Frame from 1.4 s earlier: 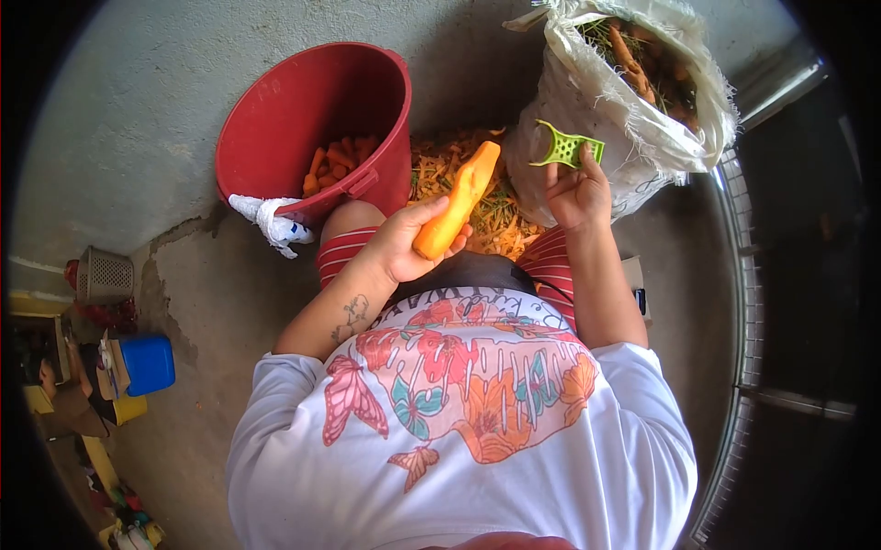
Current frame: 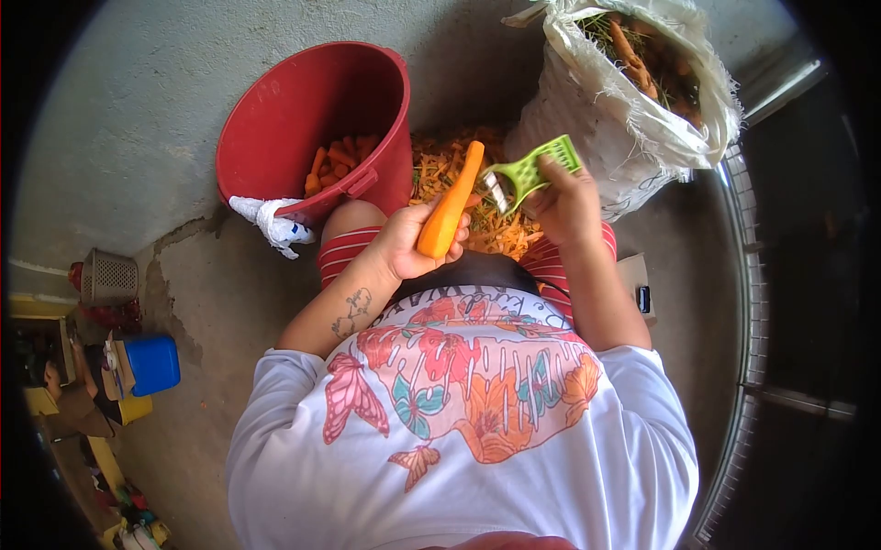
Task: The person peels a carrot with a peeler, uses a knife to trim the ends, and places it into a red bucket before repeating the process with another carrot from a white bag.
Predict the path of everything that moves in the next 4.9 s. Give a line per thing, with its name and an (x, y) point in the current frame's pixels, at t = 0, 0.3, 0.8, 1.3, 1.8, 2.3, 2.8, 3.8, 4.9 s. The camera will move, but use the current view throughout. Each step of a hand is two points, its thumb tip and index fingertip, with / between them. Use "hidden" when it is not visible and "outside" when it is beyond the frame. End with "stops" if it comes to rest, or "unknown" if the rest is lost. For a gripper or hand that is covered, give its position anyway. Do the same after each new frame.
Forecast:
peeled carrot: (453, 202) (457, 205) (461, 218) (450, 203) (451, 210) (450, 196) (472, 208) (466, 201) (477, 192)
green peeler: (531, 170) (488, 196) (528, 160) (629, 157) hidden hidden hidden hidden hidden
blue-handled knife: hidden (586, 256) (586, 256) (586, 256) (584, 257) (583, 258) (528, 229) (517, 237) (524, 226)
left hand: (441, 192)/(471, 202) (443, 199)/(467, 211) (445, 209)/(468, 218) (436, 185)/(489, 205) (441, 193)/(472, 203) (452, 210)/(457, 181) (473, 227)/(470, 186) (469, 224)/(461, 182) (484, 220)/(474, 170)
right hand: (544, 158)/(542, 152) (493, 182)/(497, 171) (536, 144)/(539, 136) (675, 141)/(663, 112) (514, 193)/(489, 161) (580, 264)/(598, 252) (533, 231)/(519, 202) (521, 238)/(503, 215) (528, 227)/(508, 204)

